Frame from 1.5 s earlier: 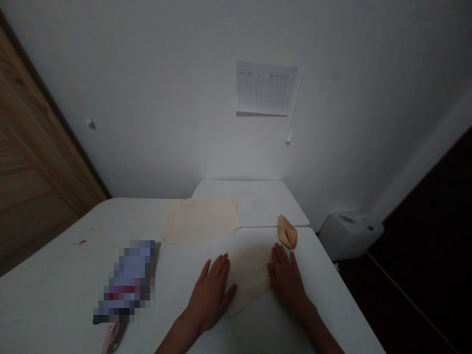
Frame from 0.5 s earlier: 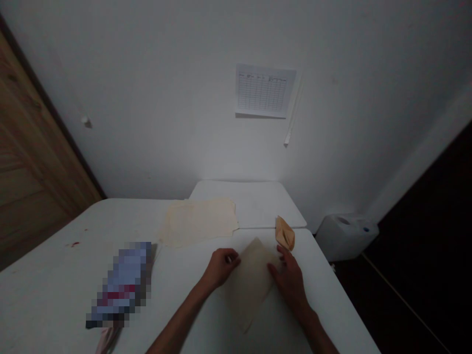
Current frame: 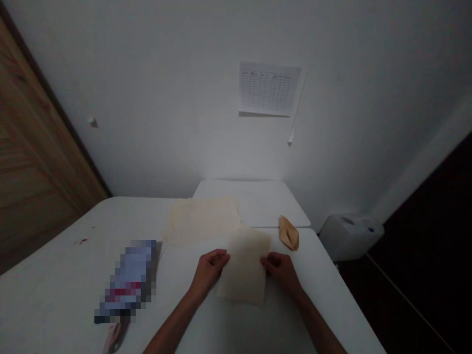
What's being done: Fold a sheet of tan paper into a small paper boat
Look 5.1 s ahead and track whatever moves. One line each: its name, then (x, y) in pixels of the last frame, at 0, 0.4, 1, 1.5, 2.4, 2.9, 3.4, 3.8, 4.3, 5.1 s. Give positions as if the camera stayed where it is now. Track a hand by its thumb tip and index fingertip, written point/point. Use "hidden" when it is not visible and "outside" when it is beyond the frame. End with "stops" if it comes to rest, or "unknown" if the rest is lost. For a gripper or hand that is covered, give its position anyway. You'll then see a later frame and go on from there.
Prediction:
folded tan paper sheet: (245, 265) (247, 279) (253, 283) (251, 281) (257, 291) (257, 292) (257, 292) (257, 292) (258, 294) (255, 302)
left hand: (232, 257)/(230, 257) (230, 261)/(232, 260) (230, 266)/(236, 267) (233, 260)/(235, 257) (243, 267)/(240, 270) (243, 267)/(242, 273) (242, 267)/(242, 273) (242, 267)/(242, 274) (243, 268)/(241, 275) (242, 271)/(240, 279)
right hand: (262, 260)/(261, 265) (265, 262)/(265, 271) (273, 254)/(262, 257) (257, 268)/(253, 268) (255, 263)/(255, 264) (255, 264)/(256, 264) (255, 264)/(257, 264) (256, 265)/(257, 265) stops

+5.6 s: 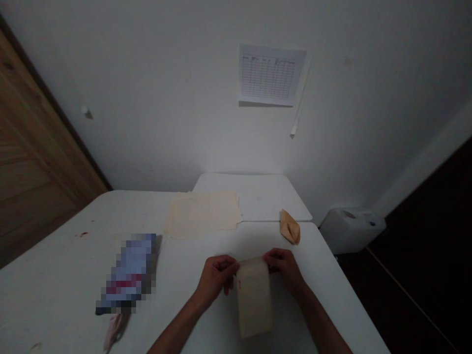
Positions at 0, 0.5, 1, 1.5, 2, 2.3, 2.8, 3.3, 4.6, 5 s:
folded tan paper sheet: (254, 297) (256, 294) (255, 294) (250, 294) (246, 287) stops
left hand: (240, 264)/(238, 272) (242, 263)/(239, 270) (239, 260)/(238, 268) (235, 261)/(235, 270) (232, 262)/(231, 266) (232, 263)/(239, 262) (240, 272)/(249, 271) (234, 274)/(245, 273) stops
right hand: (263, 257)/(264, 261) (263, 256)/(263, 261) (262, 255)/(262, 260) (259, 258)/(258, 263) (258, 259)/(258, 258) (258, 261)/(252, 262) (258, 267)/(246, 262) (259, 263)/(255, 262) (262, 287)/(256, 260) (261, 300)/(255, 263)

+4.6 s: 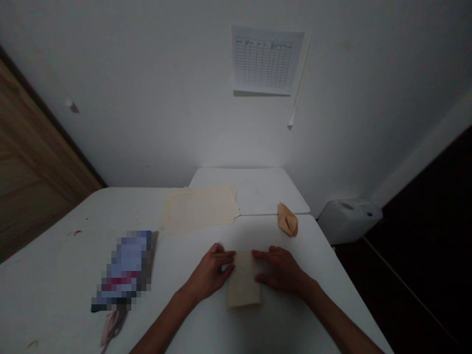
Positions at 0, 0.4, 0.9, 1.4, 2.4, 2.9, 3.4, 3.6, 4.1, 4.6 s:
folded tan paper sheet: (244, 279) (244, 281) (243, 281) (246, 281) (246, 281) (245, 264) (242, 264) (244, 264) (241, 265) (245, 263)
left hand: (233, 266)/(240, 265) (233, 267)/(240, 264) (235, 274)/(240, 264) (238, 271)/(240, 261) (234, 288)/(237, 261) (238, 264)/(243, 246) (236, 267)/(241, 246) (237, 278)/(247, 257) (228, 315)/(244, 289) (240, 259)/(246, 241)
right hand: (259, 279)/(253, 253) (259, 292)/(252, 256) (260, 309)/(253, 261) (262, 308)/(254, 253) (262, 309)/(255, 252) (254, 275)/(250, 245) (248, 265)/(246, 243) stops

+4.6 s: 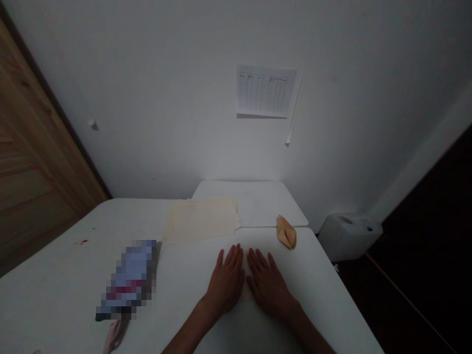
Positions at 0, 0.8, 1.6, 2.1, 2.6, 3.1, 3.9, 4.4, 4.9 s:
folded tan paper sheet: (245, 275) (243, 276) (243, 274) (241, 276) (237, 283) (245, 267) (246, 268) (243, 270) (240, 274)
left hand: (240, 271)/(246, 253) (233, 274)/(235, 255) (231, 265)/(234, 255) (231, 267)/(235, 252) (229, 268)/(234, 249) (239, 260)/(246, 262) (217, 285)/(231, 286) (216, 299)/(238, 285) (216, 297)/(232, 287)
right hand: (248, 277)/(246, 255) (252, 276)/(251, 255) (251, 282)/(254, 257) (258, 272)/(257, 257) (250, 263)/(246, 252) (259, 249)/(255, 247) (266, 273)/(275, 251) (261, 278)/(250, 267) (251, 284)/(245, 269)

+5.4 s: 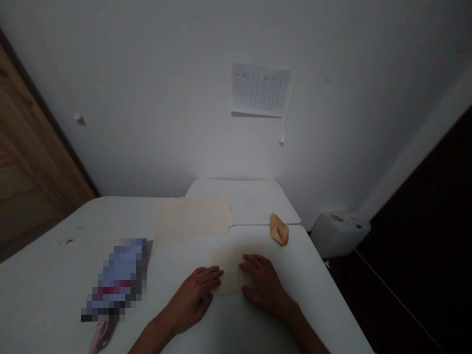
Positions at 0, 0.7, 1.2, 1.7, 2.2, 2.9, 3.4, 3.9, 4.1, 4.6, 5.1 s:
left hand: (207, 292)/(224, 284) (209, 287)/(222, 282) (221, 273)/(225, 268) (230, 260)/(230, 262) (231, 260)/(230, 262) (231, 260)/(231, 261) (231, 260)/(231, 261) (232, 261)/(235, 261) (234, 264)/(239, 266) (238, 279)/(241, 264) (240, 287)/(240, 263)

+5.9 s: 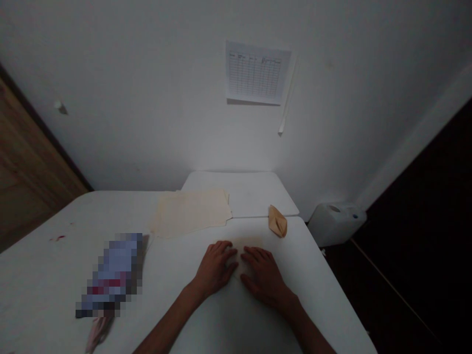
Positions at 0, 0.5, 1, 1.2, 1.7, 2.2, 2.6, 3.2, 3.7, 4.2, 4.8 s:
left hand: (235, 264)/(239, 253) (234, 263)/(239, 253) (231, 251)/(232, 250) (232, 250)/(233, 252) (232, 250)/(233, 251) (232, 250)/(233, 251) (233, 249)/(233, 251) (233, 250)/(234, 251) (233, 250)/(233, 251) (227, 261)/(236, 256) (227, 286)/(241, 279)

